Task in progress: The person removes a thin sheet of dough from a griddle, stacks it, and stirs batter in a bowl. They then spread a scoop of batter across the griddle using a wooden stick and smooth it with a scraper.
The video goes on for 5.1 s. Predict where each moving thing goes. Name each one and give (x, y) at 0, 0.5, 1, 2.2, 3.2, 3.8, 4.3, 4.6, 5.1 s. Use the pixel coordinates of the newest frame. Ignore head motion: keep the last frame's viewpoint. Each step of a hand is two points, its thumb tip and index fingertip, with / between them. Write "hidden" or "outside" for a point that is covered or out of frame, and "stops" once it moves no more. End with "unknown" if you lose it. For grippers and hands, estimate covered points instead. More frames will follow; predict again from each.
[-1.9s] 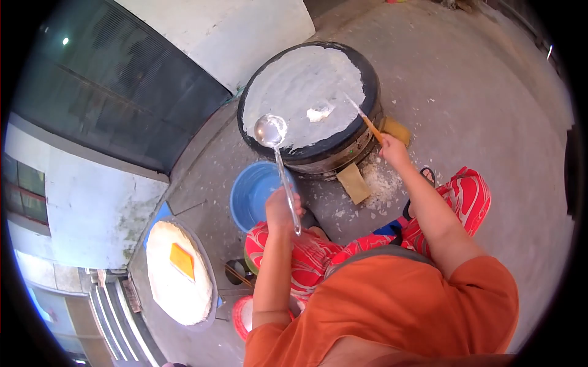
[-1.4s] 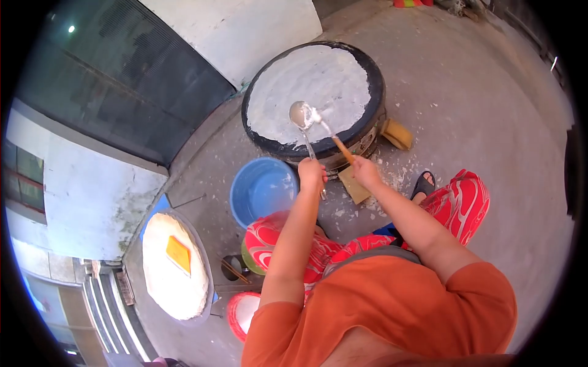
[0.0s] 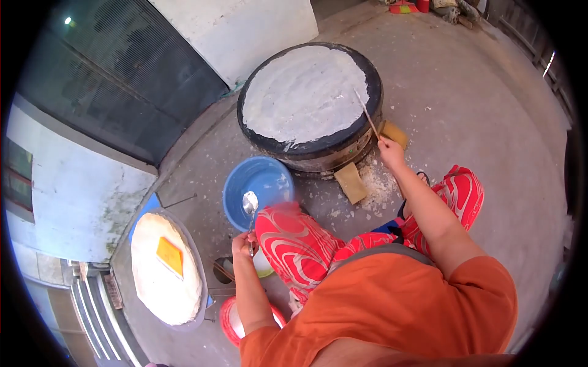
wooden spreading stick: (372, 126) (334, 160) (343, 136) (336, 96) (345, 98) (352, 103) (295, 120) (307, 130) (301, 103)
left hand: (248, 230)/(252, 229) (257, 229)/(266, 225) (182, 228)/(199, 181) (145, 226)/(164, 155) (136, 239)/(119, 208) (135, 240)/(119, 211) (134, 247)/(116, 221) (134, 249)/(116, 223) (132, 248)/(113, 226)
right hand: (374, 146)/(374, 140) (361, 178)/(357, 166) (365, 163)/(359, 145) (345, 108)/(342, 100) (353, 104)/(347, 102) (357, 111)/(354, 105) (311, 135)/(306, 124) (319, 132)/(314, 126) (309, 107)/(304, 108)

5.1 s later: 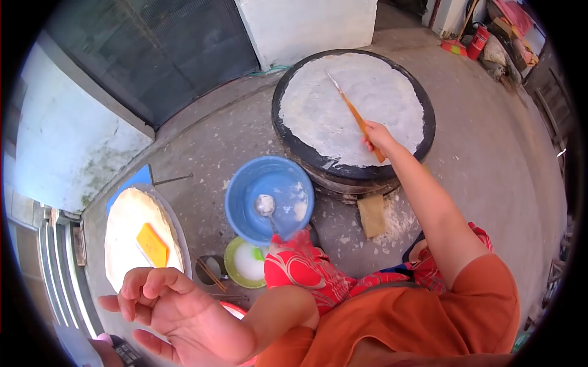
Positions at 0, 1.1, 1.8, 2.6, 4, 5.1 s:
wooden spreading stick: (357, 118) (345, 116) (386, 128) (393, 111) (378, 116) (305, 196)
left hand: (146, 343)/(100, 295) (143, 338)/(98, 294) (146, 339)/(102, 293) (140, 347)/(100, 310) outside (162, 365)/(115, 335)
right hand: (367, 127)/(358, 125) (355, 127)/(349, 125) (390, 150)/(389, 141) (400, 124)/(393, 124) (389, 140)/(388, 134) (318, 212)/(315, 199)

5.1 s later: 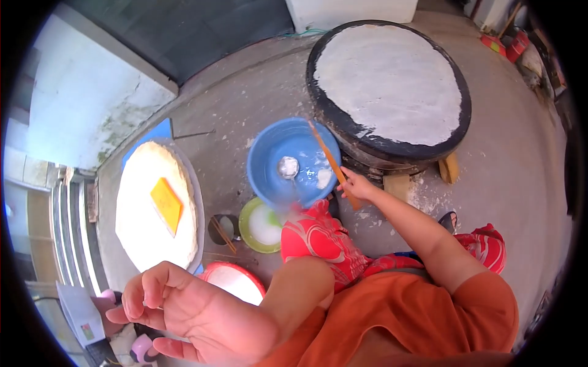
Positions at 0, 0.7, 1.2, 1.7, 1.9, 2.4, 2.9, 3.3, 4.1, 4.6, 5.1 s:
orange scraper: (166, 206) (159, 216) (158, 202) (265, 170) (373, 205) (472, 120) (448, 58) (414, 26) (393, 167) (471, 109) (409, 172)
thin round dough sheet: (388, 84) (388, 84) (388, 84) (388, 84) (388, 84) (388, 84) (388, 84) (388, 84) (388, 80) (399, 78) (406, 75)
left hand: (162, 348)/(109, 313) (184, 200)/(173, 198) (170, 211)/(173, 214) (232, 210)/(231, 204) (347, 226)/(357, 212) (318, 233)/(305, 213) (346, 181)/(326, 165) (337, 160)/(319, 153) (329, 194)/(315, 180) (323, 224)/(313, 208) (343, 216)/(337, 194)
right hand: (344, 182)/(342, 168) (399, 221)/(396, 217) (394, 223)/(391, 219) (388, 209)/(396, 182) (399, 205)/(397, 189) (483, 117)/(493, 113) (460, 55)/(467, 46) (422, 20)/(418, 11) (377, 179)/(376, 177) (478, 113)/(484, 108) (423, 180)/(432, 165)

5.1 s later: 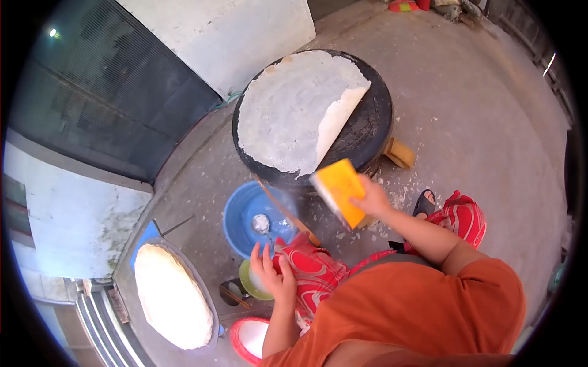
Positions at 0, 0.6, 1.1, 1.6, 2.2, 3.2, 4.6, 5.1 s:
orange scraper: (341, 193) (327, 171) (319, 167) (298, 141) (357, 184) (366, 204) (336, 174) (174, 180)
thin round dough sheet: (301, 112) (305, 110) (303, 100) (297, 94) (298, 93) (307, 108) (225, 173) (169, 221)
left hand: (280, 259)/(267, 246) (297, 181)/(287, 155) (298, 143)/(294, 141) (280, 122)/(276, 121) (294, 148)/(297, 141) (261, 143)/(246, 153) (173, 156)/(174, 156) (107, 251)/(107, 247)
right hand: (354, 194)/(358, 177) (352, 169)/(343, 167) (335, 171)/(327, 169) (309, 147)/(306, 145) (387, 187)/(372, 178) (395, 208)/(382, 199) (315, 128)/(312, 95) (127, 157)/(128, 151)

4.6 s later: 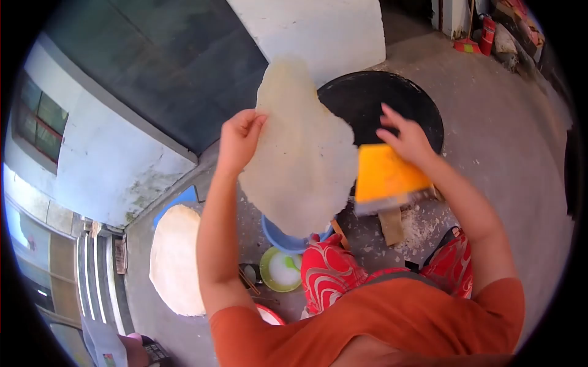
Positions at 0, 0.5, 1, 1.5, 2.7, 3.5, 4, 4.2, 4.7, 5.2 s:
wooden spreading stick: (337, 229) (337, 229) (337, 229) (337, 229) (316, 202) (346, 141) (296, 217) (293, 248) (293, 260) (293, 257)
orange scraper: (390, 177) (251, 144) (225, 259) (326, 203) (200, 265) stops
thin round dough sheet: (298, 151) (217, 188) (164, 259) (181, 264) (186, 263) stops
green plastic spoon: (291, 264) (291, 264) (291, 264) (291, 264) (291, 264) (291, 264) (299, 269) (289, 266) (284, 274) (283, 272)
left hand: (263, 120)/(263, 121) (148, 192)/(149, 189) (172, 306)/(166, 299) (201, 303)/(199, 298) (205, 275)/(206, 272) (279, 283)/(281, 280) (313, 278)/(301, 278) (305, 275)/(303, 279) (294, 290)/(298, 291) (292, 289)/(295, 289)
right hand: (383, 133)/(386, 107) (216, 108)/(217, 105) (197, 233)/(179, 222) (309, 175)/(299, 160) (322, 218)/(325, 215) (374, 178)/(367, 159) (327, 225)/(314, 215) (306, 246)/(302, 241) (304, 259)/(299, 255) (304, 257)/(298, 255)

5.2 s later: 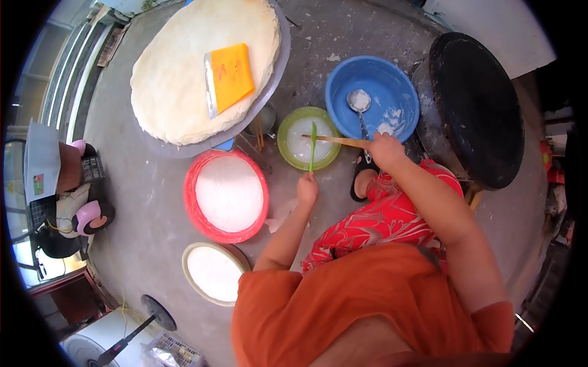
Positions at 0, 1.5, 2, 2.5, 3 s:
wooden spreading stick: (347, 141) (410, 113) stops
green plastic spoon: (313, 146) (312, 165) stops
beige cloth: (281, 216) (298, 214) (409, 249) outside hidden
left hand: (311, 172)/(311, 174) (303, 218)/(299, 213) (385, 292)/(413, 293) outside unknown
right hand: (371, 154)/(363, 145) (420, 159)/(420, 149) (442, 299)/(472, 261) unknown

